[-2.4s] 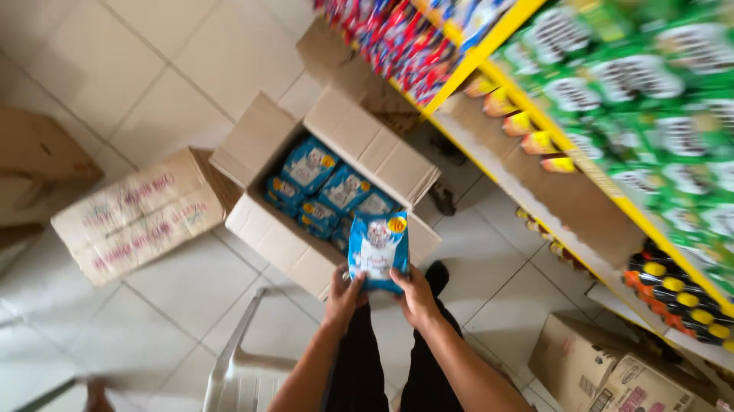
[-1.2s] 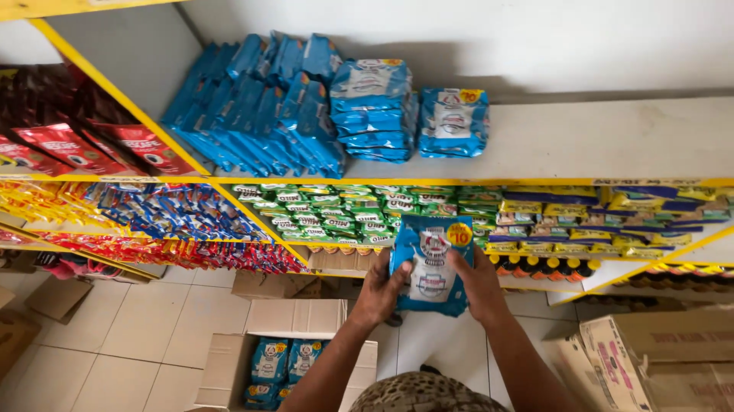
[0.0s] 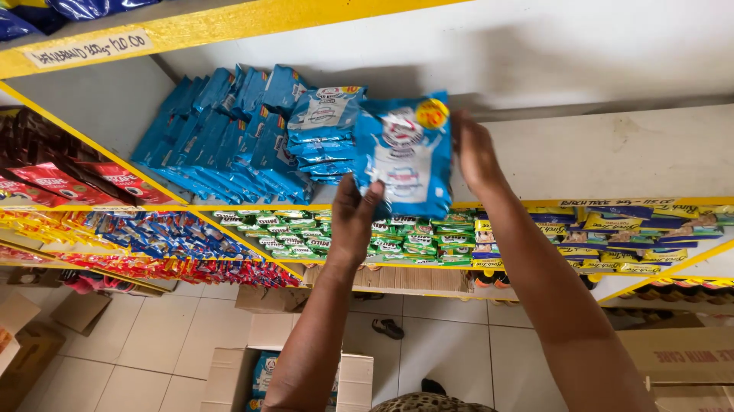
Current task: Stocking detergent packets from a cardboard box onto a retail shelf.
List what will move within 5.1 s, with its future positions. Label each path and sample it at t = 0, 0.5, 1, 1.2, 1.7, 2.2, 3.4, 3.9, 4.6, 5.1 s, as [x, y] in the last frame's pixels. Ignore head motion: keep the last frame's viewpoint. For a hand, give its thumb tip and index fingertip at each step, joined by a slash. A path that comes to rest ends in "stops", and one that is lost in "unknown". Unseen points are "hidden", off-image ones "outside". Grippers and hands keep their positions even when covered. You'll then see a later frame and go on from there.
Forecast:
blue Bear Brand packet: [403, 158] [406, 134] [417, 127] [411, 125] [412, 123] [409, 126] [399, 136] stops
left hand: [381, 186]/[380, 171] [381, 158]/[383, 150] [406, 157]/[387, 140] [401, 170]/[382, 143] [390, 180]/[392, 146] [388, 184]/[392, 145] [382, 279]/[388, 265] outside/[330, 405] [295, 377]/[287, 375] [289, 348]/[278, 341]
right hand: [458, 122]/[436, 120] [427, 155]/[424, 139] [444, 128]/[445, 114] [437, 126]/[444, 115] [437, 136]/[450, 111] [439, 138]/[441, 116] [466, 146]/[468, 131] [336, 315]/[331, 307] [311, 371]/[314, 367] [311, 338]/[313, 335]

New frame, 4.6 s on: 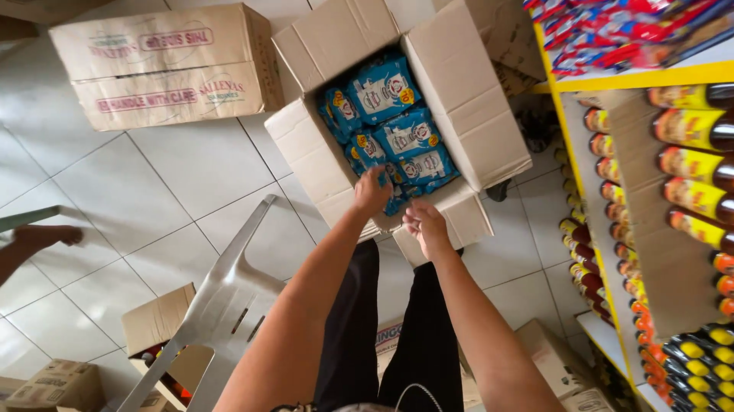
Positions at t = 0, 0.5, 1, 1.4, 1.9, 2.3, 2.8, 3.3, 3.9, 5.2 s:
blue Bear Brand packet: [407, 136] [407, 136] [415, 140] [423, 204] [483, 341] outside outside hidden hidden hidden
left hand: [390, 184]/[382, 166] [401, 127]/[399, 102] [397, 141]/[389, 138] [397, 205]/[389, 194] [471, 322]/[459, 296] outside outside unknown
right hand: [415, 209]/[415, 202] [422, 144]/[424, 140] [421, 155]/[419, 150] [431, 227]/[434, 205] [488, 375]/[502, 333] outside outside outside outside outside

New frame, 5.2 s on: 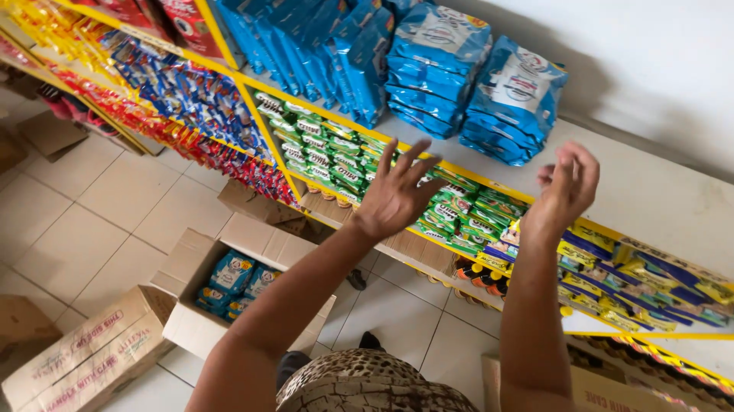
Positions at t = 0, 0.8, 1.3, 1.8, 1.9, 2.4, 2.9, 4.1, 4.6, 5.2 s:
blue Bear Brand packet: hidden [243, 281] [243, 281] [243, 281] [243, 281] [243, 281] [253, 271] [210, 265] [224, 229] [259, 230]
left hand: [428, 193]/[441, 183] [271, 342]/[272, 328] [233, 347]/[236, 338] [239, 331]/[242, 324] [246, 321]/[248, 314] [266, 282]/[254, 281] [265, 283]/[255, 288] [212, 275]/[216, 261] [215, 236]/[218, 204] [253, 202]/[259, 192]
right hand: [560, 157]/[565, 149] [314, 274]/[310, 266] [246, 293]/[245, 286] [271, 290]/[270, 288] [275, 285]/[274, 284] [289, 287]/[287, 288] [277, 288]/[276, 291] [257, 279]/[265, 266] [273, 255]/[291, 230] [335, 271]/[348, 263]

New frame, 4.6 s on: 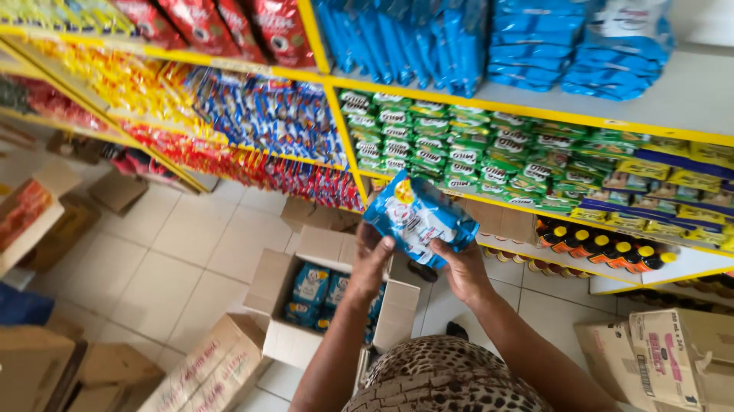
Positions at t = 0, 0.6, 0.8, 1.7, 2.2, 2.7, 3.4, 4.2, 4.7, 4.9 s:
blue Bear Brand packet: [419, 222] [461, 212] [490, 200] [705, 130] outside outside outside hidden hidden hidden
left hand: [390, 236]/[379, 211] [421, 199]/[419, 191] [446, 184]/[443, 177] [642, 176]/[607, 136] [665, 43]/outside [644, 44]/[635, 19] [605, 55]/[628, 21] [396, 320]/[401, 311] [349, 320]/[348, 316] [322, 294]/[312, 292]
right hand: [436, 243]/[437, 221] [498, 243]/[508, 234] [521, 240]/[524, 235] [710, 129]/[674, 124] outside [680, 36]/[698, 1] [656, 52]/[690, 13] [427, 252]/[422, 246] [364, 297]/[363, 299] [351, 290]/[347, 290]

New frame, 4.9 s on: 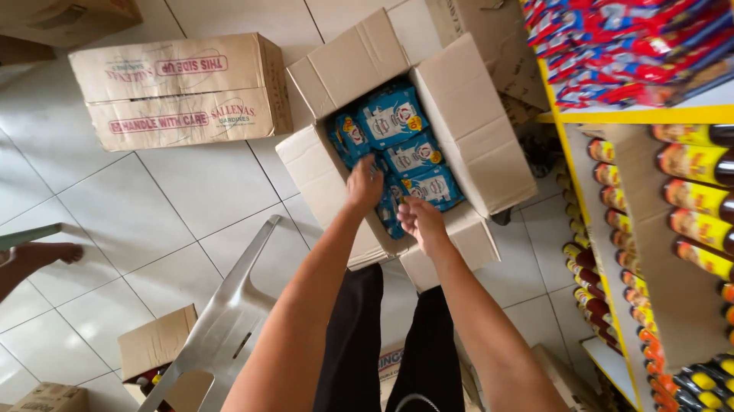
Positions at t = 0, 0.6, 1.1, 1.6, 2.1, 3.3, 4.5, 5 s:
blue Bear Brand packet: [390, 116] [393, 118] [394, 191] [476, 334] outside outside outside outside
left hand: [378, 172]/[369, 155] [374, 131]/[364, 103] [372, 207]/[363, 198] [435, 347]/[426, 311] outside outside outside outside
right hand: [412, 207]/[406, 198] [387, 148]/[389, 145] [405, 213]/[409, 208] [486, 374]/[484, 342] outside outside outside outside

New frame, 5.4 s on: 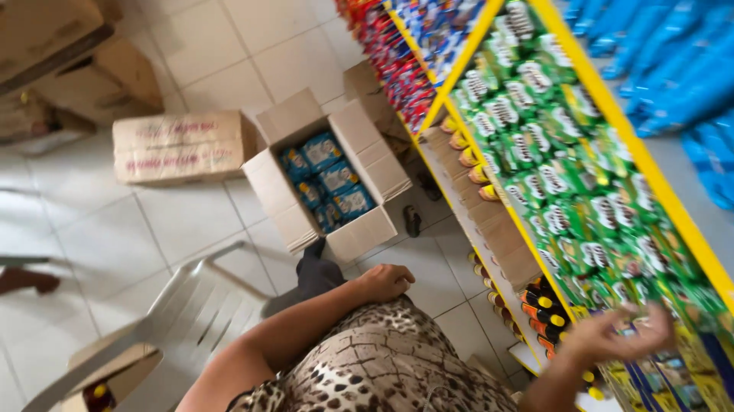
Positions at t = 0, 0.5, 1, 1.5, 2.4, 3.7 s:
blue Bear Brand packet: [309, 192] [309, 192] [309, 192] [324, 187] [318, 184] [458, 246]
left hand: [405, 284]/[411, 280] [326, 257]/[332, 256] [318, 201]/[308, 199] [328, 194]/[314, 180] [305, 184]/[302, 175] [429, 265]/[441, 243]
right hand: [633, 310]/[641, 308] [367, 235]/[367, 230] [339, 220]/[338, 219] [334, 201]/[331, 203] [332, 189]/[332, 183] [435, 279]/[469, 268]

